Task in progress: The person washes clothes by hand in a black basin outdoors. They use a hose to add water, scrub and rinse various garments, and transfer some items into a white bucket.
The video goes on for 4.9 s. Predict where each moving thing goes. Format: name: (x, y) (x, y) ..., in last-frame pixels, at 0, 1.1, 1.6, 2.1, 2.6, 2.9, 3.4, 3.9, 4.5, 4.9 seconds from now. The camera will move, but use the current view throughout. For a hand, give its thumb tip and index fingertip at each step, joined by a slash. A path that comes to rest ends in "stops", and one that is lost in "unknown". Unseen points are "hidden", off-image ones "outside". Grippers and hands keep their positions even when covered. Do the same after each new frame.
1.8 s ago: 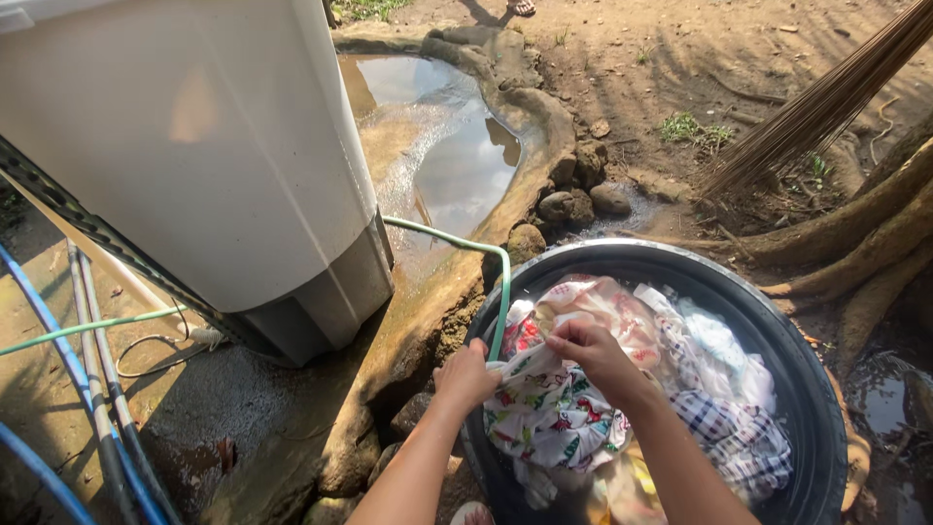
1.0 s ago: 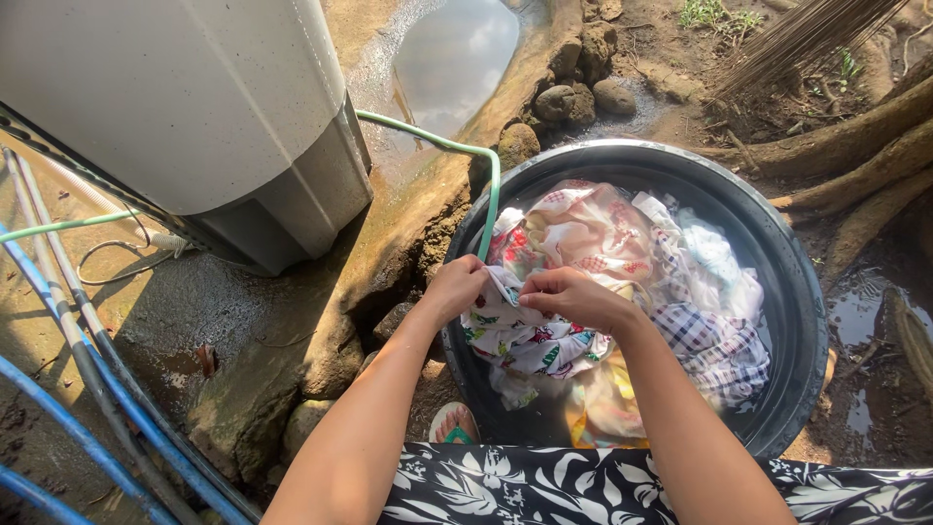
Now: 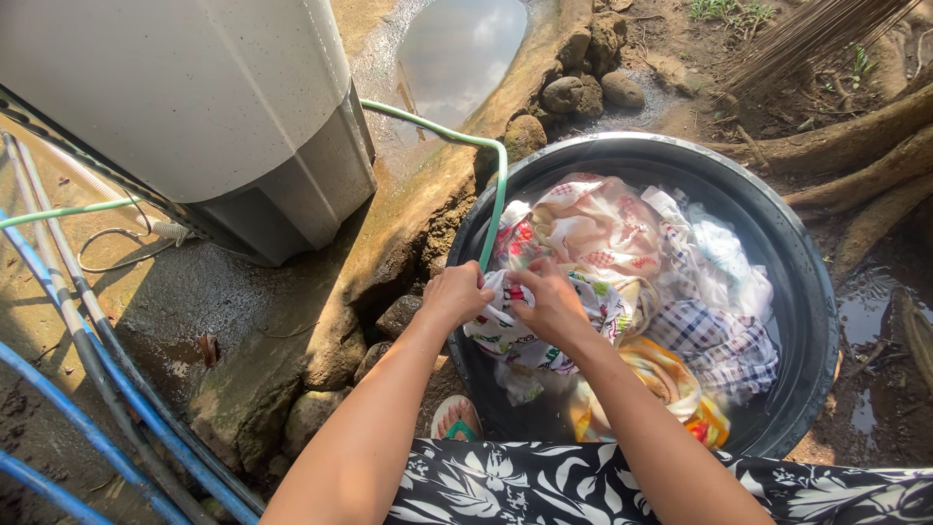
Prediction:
white garment with red and green print: (536, 324) (532, 322) (532, 320) (524, 311) (520, 306) (519, 306) (522, 312) (525, 314) (522, 323) (516, 321)
left hand: (493, 298)/(478, 286) (490, 289)/(477, 268) (529, 283)/(513, 276) (501, 253)/(506, 261) (492, 250)/(501, 243) (493, 256)/(502, 240) (495, 252)/(479, 249) (493, 280)/(496, 255) (506, 257)/(501, 259) (507, 262)/(501, 265)
right hand: (516, 303)/(510, 275) (518, 294)/(520, 295) (526, 260)/(525, 265) (527, 261)/(527, 261) (523, 263)/(522, 258) (522, 271)/(525, 267) (537, 255)/(536, 257) (542, 246)/(541, 246) (527, 275)/(522, 272) (522, 288)/(518, 279)

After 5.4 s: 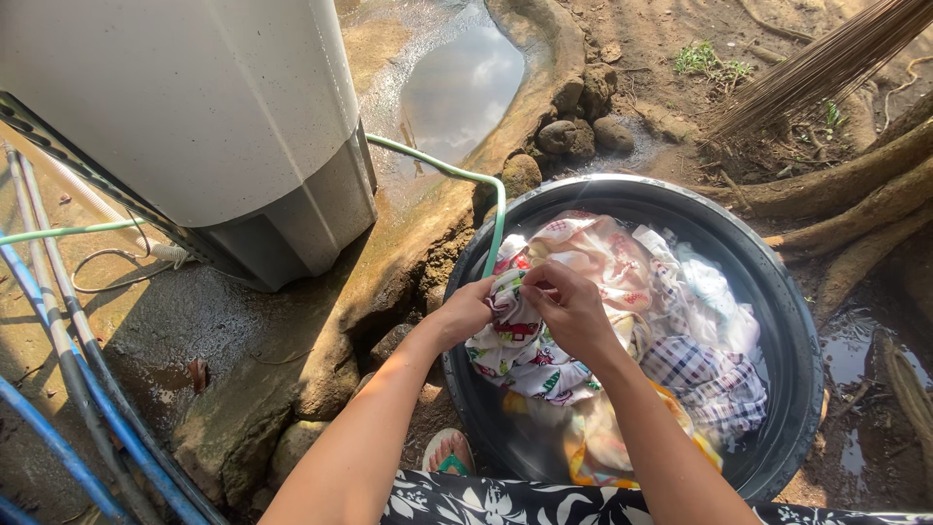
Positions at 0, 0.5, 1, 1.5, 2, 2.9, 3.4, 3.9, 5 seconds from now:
white garment with red and green print: (528, 347) (542, 340) (548, 336) (548, 337) (546, 342) (528, 348) (531, 347) (532, 343) (547, 323)
left hand: (494, 313)/(514, 287) (458, 300)/(474, 291) (495, 284)/(492, 280) (491, 278)/(487, 276) (521, 281)/(520, 283) (524, 279)/(526, 290) (499, 294)/(511, 271) (509, 285)/(515, 284) (449, 289)/(453, 289)
right hand: (527, 289)/(528, 284) (574, 260)/(580, 261) (590, 240)/(591, 242) (597, 249)/(595, 254) (572, 269)/(577, 265) (534, 318)/(532, 314) (533, 306)/(534, 308) (538, 302)/(544, 287) (693, 213)/(709, 199)

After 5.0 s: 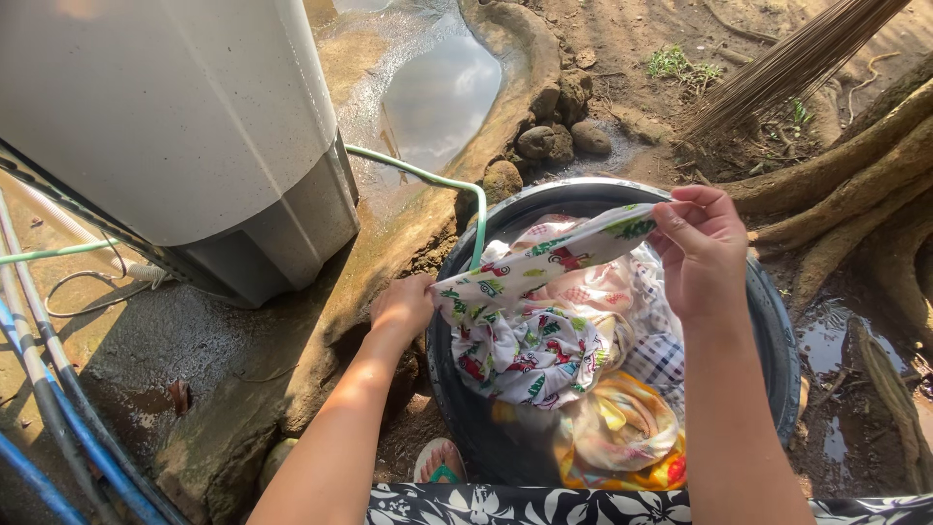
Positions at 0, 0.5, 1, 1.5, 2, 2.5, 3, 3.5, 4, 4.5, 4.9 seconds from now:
white garment with red and green print: (528, 324) (528, 348) (519, 348) (512, 345) (506, 345) (514, 351) (519, 352) (529, 339) (523, 341) (521, 331) (529, 338)
left hand: (431, 294)/(435, 295) (524, 275)/(530, 279) (497, 273)/(512, 280) (473, 268)/(488, 274) (451, 264)/(470, 270) (495, 274)/(503, 286) (510, 272)/(506, 272) (496, 280)/(501, 254) (483, 277)/(493, 262) (443, 269)/(452, 260) (457, 289)/(456, 276)
right hand: (662, 210)/(677, 196) (539, 265)/(538, 253) (516, 293)/(518, 274) (508, 303)/(517, 295) (502, 317)/(503, 306) (522, 298)/(523, 294) (521, 296)/(517, 296) (541, 279)/(526, 275) (534, 303)/(517, 307) (572, 265)/(568, 268) (590, 277)/(600, 270)

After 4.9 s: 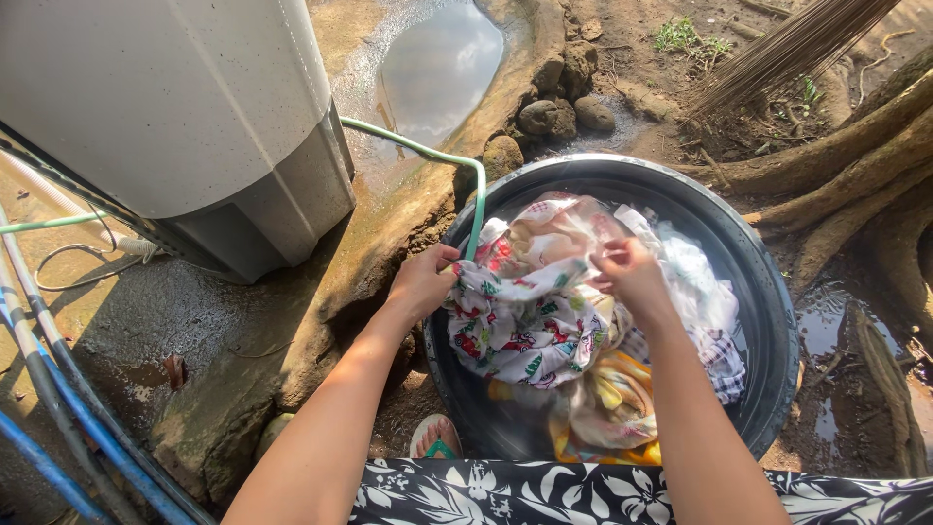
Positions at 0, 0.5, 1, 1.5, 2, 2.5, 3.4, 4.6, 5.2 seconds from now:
white garment with red and green print: (528, 321) (516, 321) (548, 284) (504, 294) (493, 298) (497, 297) (504, 314) (503, 314) (494, 330)
left hand: (456, 269)/(455, 257) (491, 298)/(486, 274) (496, 264)/(499, 266) (488, 236)/(494, 246) (453, 254)/(449, 264) (511, 326)/(506, 300) (455, 302)/(466, 302) (470, 310)/(466, 310) (457, 299)/(441, 301)
right hand: (592, 261)/(602, 254) (556, 279)/(555, 278) (614, 214)/(610, 205) (538, 279)/(543, 270) (517, 327)/(534, 270) (529, 341)/(517, 296) (544, 339)/(528, 319) (508, 349)/(501, 341) (509, 361)/(513, 301)

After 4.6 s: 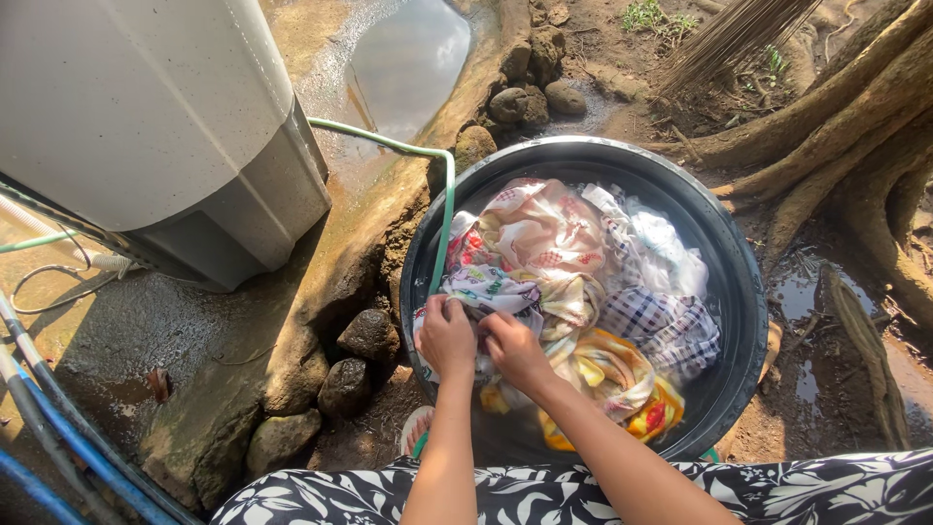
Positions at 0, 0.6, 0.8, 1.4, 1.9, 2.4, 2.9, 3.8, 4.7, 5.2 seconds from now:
white garment with red and green print: (484, 303) (475, 319) (479, 307) (477, 315) (480, 321) (490, 324) (477, 313) (477, 307) (479, 311) (484, 322)
left hand: (451, 301)/(447, 302) (436, 291)/(421, 294) (482, 319)/(456, 303) (440, 312)/(435, 310) (413, 303)/(410, 303) (441, 317)/(439, 324) (497, 336)/(473, 309) (485, 320)/(470, 308) (442, 278)/(441, 280) (423, 284)/(423, 288)
right hand: (490, 338)/(483, 330) (492, 349)/(492, 290) (499, 327)/(491, 313) (490, 331)/(493, 318) (508, 277)/(504, 281) (549, 317)/(549, 317) (508, 313)/(506, 305) (508, 308)/(504, 298) (504, 314)/(500, 296) (506, 293)/(514, 293)

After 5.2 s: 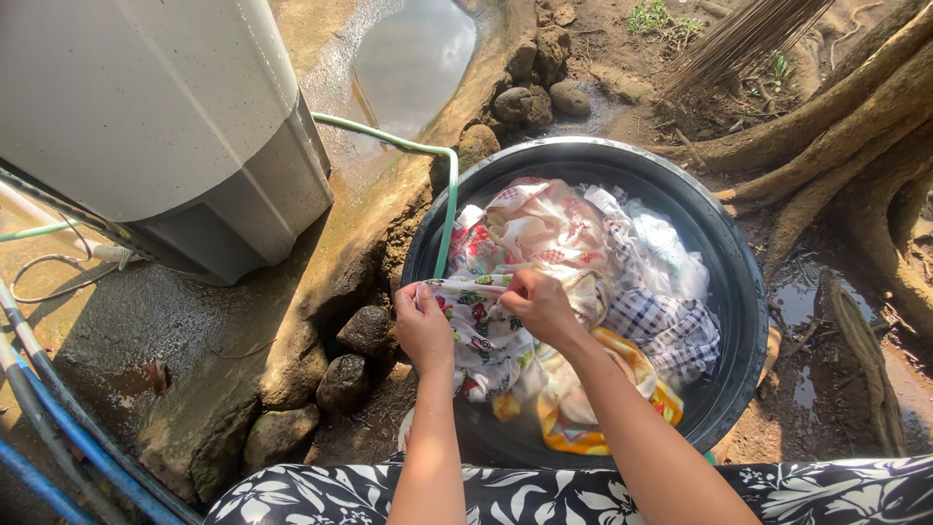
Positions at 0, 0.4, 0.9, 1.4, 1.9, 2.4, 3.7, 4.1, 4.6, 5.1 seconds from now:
white garment with red and green print: (484, 324) (498, 316) (499, 322) (473, 324) (478, 325) (500, 328) (489, 334) (498, 320) (505, 309) (503, 312)
left hand: (423, 285)/(423, 290) (421, 282)/(422, 291) (445, 294)/(435, 293) (533, 318)/(530, 303) (516, 305)/(514, 297) (478, 301)/(474, 300) (467, 288)/(466, 293) (440, 280)/(438, 286) (438, 257)/(442, 263) (446, 233)/(450, 244)
right hand: (507, 295)/(514, 295) (544, 242)/(543, 244) (561, 265)/(563, 268) (560, 287)/(558, 284) (546, 300)/(548, 295) (570, 285)/(579, 286) (514, 320)/(521, 312) (518, 289)/(525, 289) (537, 255)/(541, 253) (508, 271)/(510, 269)

